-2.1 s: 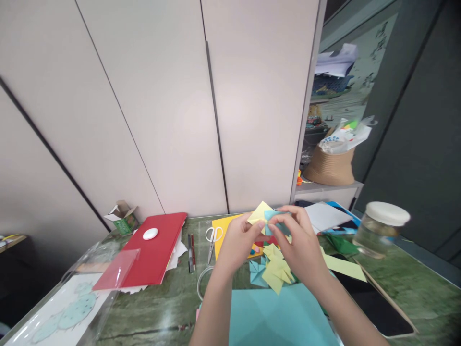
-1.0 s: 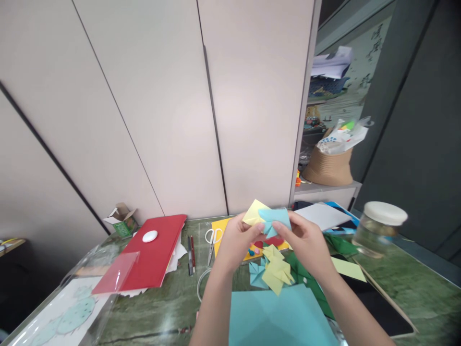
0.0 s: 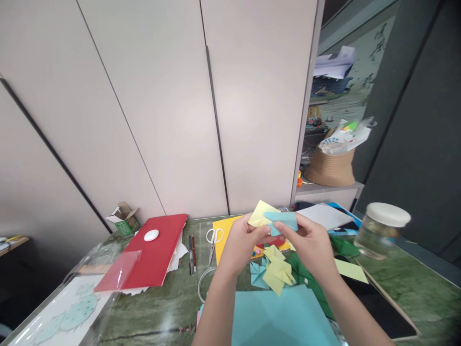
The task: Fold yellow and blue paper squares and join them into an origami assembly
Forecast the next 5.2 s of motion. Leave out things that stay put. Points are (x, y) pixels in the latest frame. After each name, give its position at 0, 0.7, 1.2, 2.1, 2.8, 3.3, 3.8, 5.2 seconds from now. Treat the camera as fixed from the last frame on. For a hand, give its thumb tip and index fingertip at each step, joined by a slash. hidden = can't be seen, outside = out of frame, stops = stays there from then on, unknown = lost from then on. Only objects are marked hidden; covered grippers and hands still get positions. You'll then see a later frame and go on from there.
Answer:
yellow folded paper square: (260, 213) (260, 213) (258, 218) (255, 218) (254, 222) (258, 215) (254, 213) (258, 215)
blue folded paper square: (282, 222) (281, 213) (278, 215) (275, 213) stops
left hand: (272, 228)/(276, 221) (274, 221)/(274, 214) (272, 224)/(271, 219) (272, 228)/(268, 218) (268, 222)/(264, 221) (273, 225)/(268, 212) (268, 221)/(264, 210) (271, 224)/(268, 214)
right hand: (277, 223)/(276, 226) (279, 219)/(285, 205) (277, 222)/(277, 226) (275, 221)/(280, 229) (275, 222)/(285, 236) (278, 221)/(280, 216) (290, 220)/(294, 206) (288, 216)/(283, 209)

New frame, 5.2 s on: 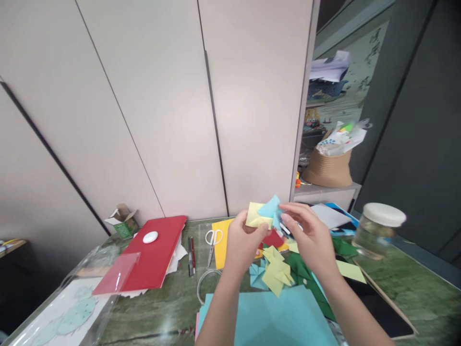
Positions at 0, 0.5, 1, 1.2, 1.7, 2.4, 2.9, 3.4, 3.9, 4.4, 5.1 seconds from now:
yellow folded paper square: (256, 215) (258, 214) (258, 216) (258, 216) (260, 217) (260, 219) (253, 217) (255, 217) (253, 215) (254, 216) (253, 291)
blue folded paper square: (272, 210) (275, 214) (276, 214) (275, 214) (278, 215) (277, 215) (271, 208) (268, 209) (267, 207) (267, 210) (266, 287)
left hand: (268, 224)/(266, 215) (270, 226)/(268, 219) (271, 227)/(268, 220) (268, 228)/(267, 220) (270, 227)/(271, 220) (268, 221)/(269, 222) (261, 217)/(262, 219) (263, 217)/(264, 215) (261, 216)/(262, 215) (261, 216)/(261, 221) (260, 288)/(260, 294)
right hand: (285, 216)/(280, 209) (281, 218)/(281, 222) (280, 219)/(281, 222) (280, 219)/(281, 223) (276, 220)/(283, 223) (273, 221)/(281, 223) (273, 229)/(278, 225) (279, 225)/(278, 224) (280, 223)/(278, 228) (280, 224)/(280, 232) (278, 280)/(284, 288)

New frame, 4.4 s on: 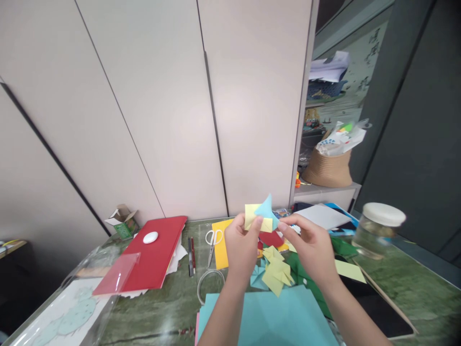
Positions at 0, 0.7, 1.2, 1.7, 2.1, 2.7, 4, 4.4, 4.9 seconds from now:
yellow folded paper square: (254, 216) (256, 292) (260, 329) stops
blue folded paper square: (267, 210) (267, 287) (268, 321) (265, 320) (267, 324) (274, 317) (278, 294) stops
thin roll of tape: (211, 287) (211, 287) (211, 287) (211, 287) (211, 282) (200, 277) (242, 314) stops
left hand: (261, 216)/(261, 221) (260, 288)/(261, 294) (233, 307)/(231, 283) (218, 299)/(219, 298) (199, 302)/(214, 292) (206, 292)/(207, 295) (258, 343)/(255, 342) stops
right hand: (280, 224)/(280, 232) (279, 280)/(285, 288) (281, 300)/(286, 309) (273, 324)/(264, 311) (282, 322)/(264, 319) (281, 334)/(276, 326) (268, 323)/(258, 313) (265, 326)/(263, 327) (265, 327)/(262, 328)

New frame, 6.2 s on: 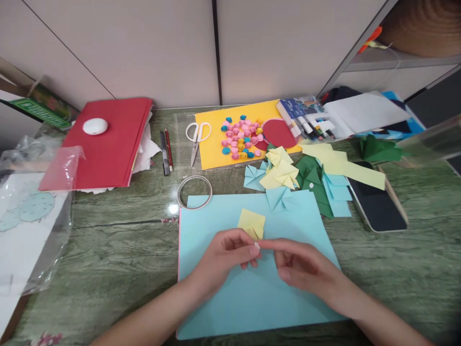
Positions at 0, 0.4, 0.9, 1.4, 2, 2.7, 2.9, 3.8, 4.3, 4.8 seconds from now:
blue folded paper square: (278, 199) (278, 199) (278, 199) (278, 199) (280, 198) (267, 244) (265, 250) (260, 239) stops
small white piece of tape: (256, 246) (260, 249) (276, 280) (280, 228) hidden hidden hidden (268, 257) stops
left hand: (260, 249)/(255, 254) (263, 253)/(258, 257) (268, 272)/(277, 287) (244, 252)/(258, 234) (246, 250)/(256, 234) (274, 258)/(272, 252) (268, 257)/(261, 261) (265, 254)/(254, 259) stops
right hand: (277, 269)/(257, 249) (277, 244)/(275, 246) (291, 285)/(280, 296) (283, 222)/(288, 232) (290, 207)/(290, 191) (282, 254)/(316, 217) (283, 254)/(304, 215) (276, 253)/(277, 260) (277, 249)/(276, 254) (279, 250)/(275, 254)

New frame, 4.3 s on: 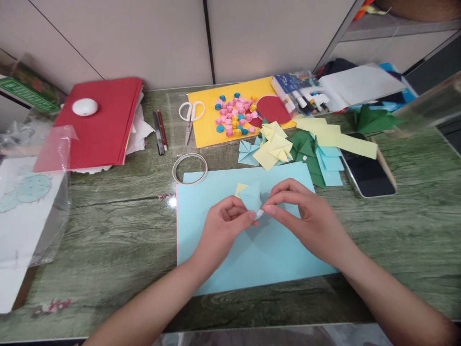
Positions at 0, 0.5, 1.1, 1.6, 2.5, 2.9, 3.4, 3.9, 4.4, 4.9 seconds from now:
blue folded paper square: (251, 198) (252, 199) (250, 200) (251, 202) (249, 201) (249, 202) (248, 202) (246, 207) (243, 202) (243, 199)
left hand: (256, 213)/(246, 220) (259, 214)/(247, 218) (256, 215)/(243, 217) (259, 218)/(242, 219) (259, 215)/(251, 208) (259, 215)/(253, 208) (262, 216)/(254, 207) (263, 224)/(254, 213) (259, 218)/(254, 216) (258, 213)/(253, 218)

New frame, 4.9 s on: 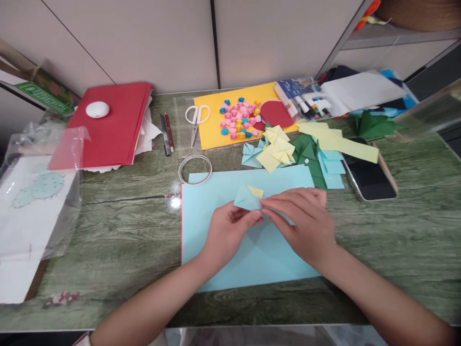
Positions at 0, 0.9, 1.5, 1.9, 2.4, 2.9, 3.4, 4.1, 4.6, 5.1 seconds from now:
blue folded paper square: (247, 199) (248, 202) (254, 200) (255, 202) (254, 199) (256, 197) (258, 200) (257, 202) (256, 208) (256, 212)
right hand: (268, 210)/(263, 207) (268, 210)/(267, 202) (268, 215)/(266, 202) (268, 217)/(265, 208) (268, 217)/(269, 205) (270, 211)/(269, 209) (269, 217)/(267, 215) (268, 218)/(261, 216) (268, 225)/(257, 226) (264, 222)/(260, 222)

